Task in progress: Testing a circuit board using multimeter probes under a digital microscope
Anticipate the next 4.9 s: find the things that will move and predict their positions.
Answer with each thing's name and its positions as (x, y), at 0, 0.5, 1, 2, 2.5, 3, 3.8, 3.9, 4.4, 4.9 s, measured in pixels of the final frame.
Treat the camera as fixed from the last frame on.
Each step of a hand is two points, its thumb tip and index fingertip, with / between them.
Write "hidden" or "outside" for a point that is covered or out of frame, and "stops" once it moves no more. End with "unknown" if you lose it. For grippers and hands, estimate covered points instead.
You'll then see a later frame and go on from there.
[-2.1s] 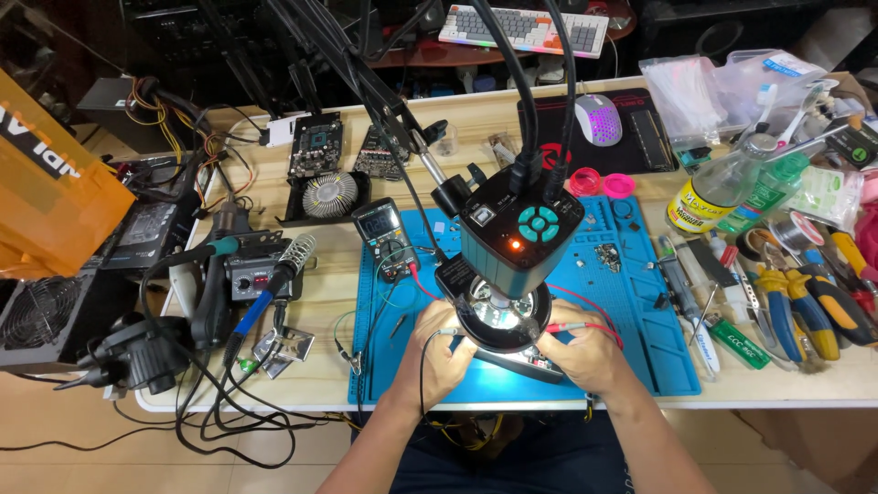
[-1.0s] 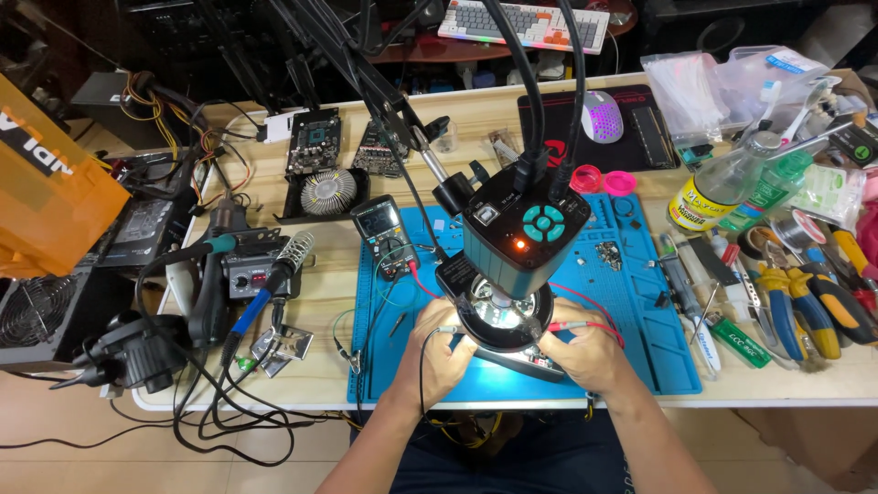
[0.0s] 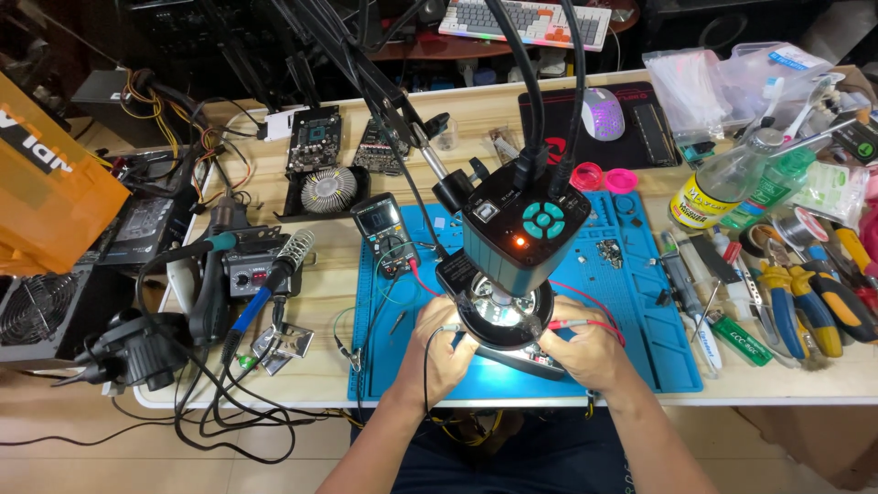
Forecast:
black multimeter probe: (453, 327) (452, 321) (457, 300) (455, 302) (446, 306) stops
left hand: (480, 325)/(483, 322) (478, 325)/(471, 329) (473, 317)/(479, 304) (475, 324)/(475, 318) (474, 322)/(473, 314) (475, 320)/(476, 308) (481, 326)/(475, 323) (479, 327)/(473, 326) (483, 321)/(478, 312) (481, 319)/(485, 313)

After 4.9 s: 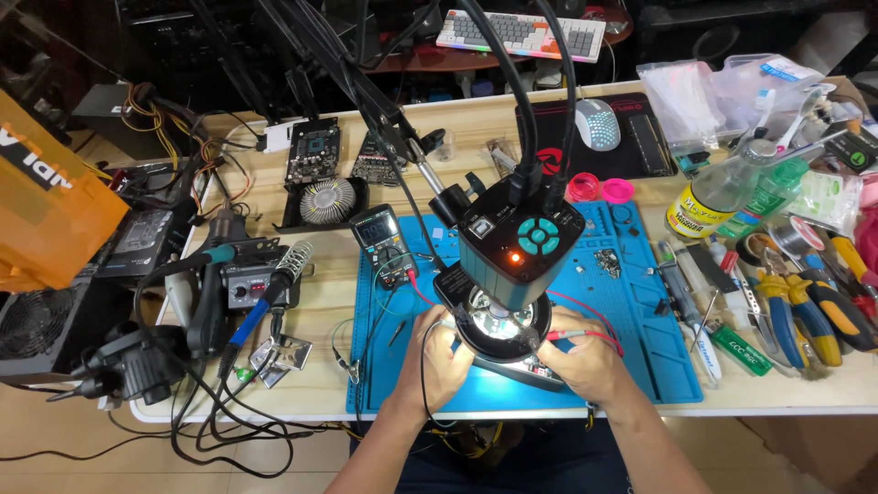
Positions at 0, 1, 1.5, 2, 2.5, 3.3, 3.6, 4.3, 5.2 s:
right hand: (531, 336)/(533, 343) (530, 335)/(534, 344) (532, 337)/(529, 340) (532, 337)/(526, 337) (532, 336)/(530, 342) (533, 336)/(533, 346) (531, 337)/(525, 336) (532, 329)/(559, 353) (534, 333)/(537, 352)

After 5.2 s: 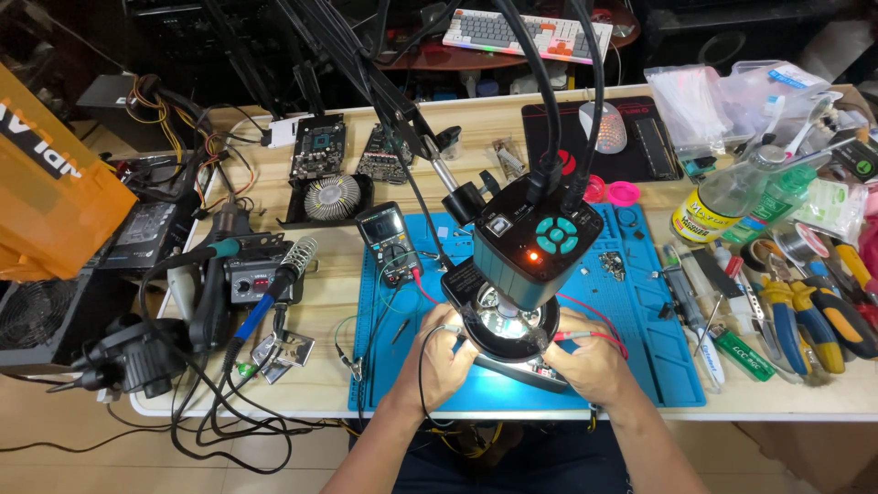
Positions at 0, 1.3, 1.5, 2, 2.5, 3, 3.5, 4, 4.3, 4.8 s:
left hand: (477, 334)/(484, 316) (479, 336)/(488, 319) (478, 337)/(478, 336) (478, 336)/(481, 329) (479, 334)/(480, 333) (478, 334)/(476, 333) (474, 336)/(471, 339) (474, 335)/(468, 341) (473, 336)/(468, 342) (477, 340)/(483, 324)
right hand: (539, 333)/(542, 352) (539, 339)/(533, 344) (540, 338)/(537, 347) (537, 338)/(531, 341) (537, 333)/(544, 352) (538, 337)/(532, 344) (536, 338)/(525, 336) (536, 338)/(530, 341) (537, 337)/(527, 340) (538, 333)/(553, 353)

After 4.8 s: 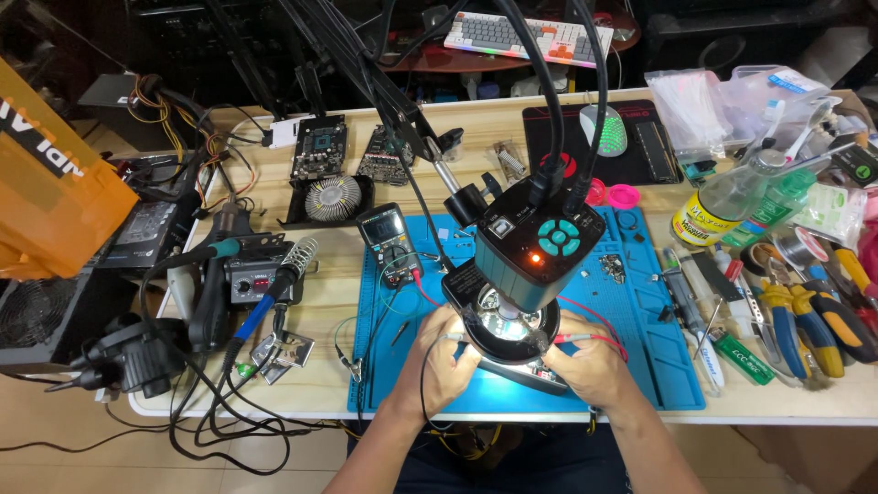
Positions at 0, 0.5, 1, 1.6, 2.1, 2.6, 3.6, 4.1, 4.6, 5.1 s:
black multimeter probe: (458, 336) (465, 355) (467, 354) (468, 354) (461, 349) (460, 349) (460, 348) (461, 347) (467, 355) (467, 352)
left hand: (478, 341)/(484, 325) (475, 346)/(472, 358) (474, 346)/(476, 352) (474, 350)/(477, 350) (471, 348)/(464, 358) (472, 348)/(469, 353) (472, 345)/(475, 343) (472, 346)/(473, 349) (479, 349)/(479, 351) (478, 349)/(474, 359)
right hand: (539, 335)/(553, 356) (535, 340)/(524, 338) (535, 332)/(548, 358) (536, 336)/(533, 346) (537, 340)/(527, 341) (539, 339)/(533, 344) (537, 339)/(528, 340) (536, 336)/(538, 347) (537, 337)/(532, 345) (534, 338)/(528, 343)

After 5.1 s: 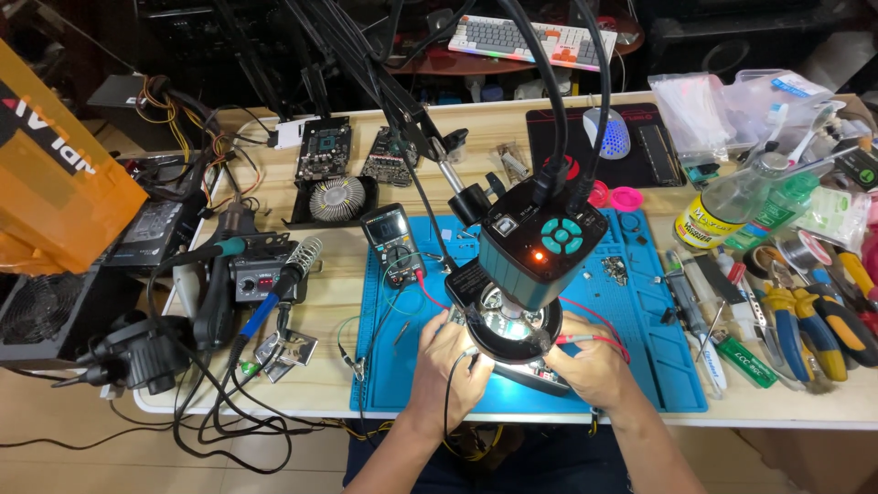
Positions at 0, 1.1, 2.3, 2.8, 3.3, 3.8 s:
black multimeter probe: (469, 353) (459, 328) (458, 306) (458, 311) (478, 365) (485, 366)
left hand: (480, 349)/(476, 360) (481, 344)/(477, 350) (482, 328)/(497, 327) (474, 339)/(465, 350) (496, 349)/(485, 347) (495, 355)/(493, 353)

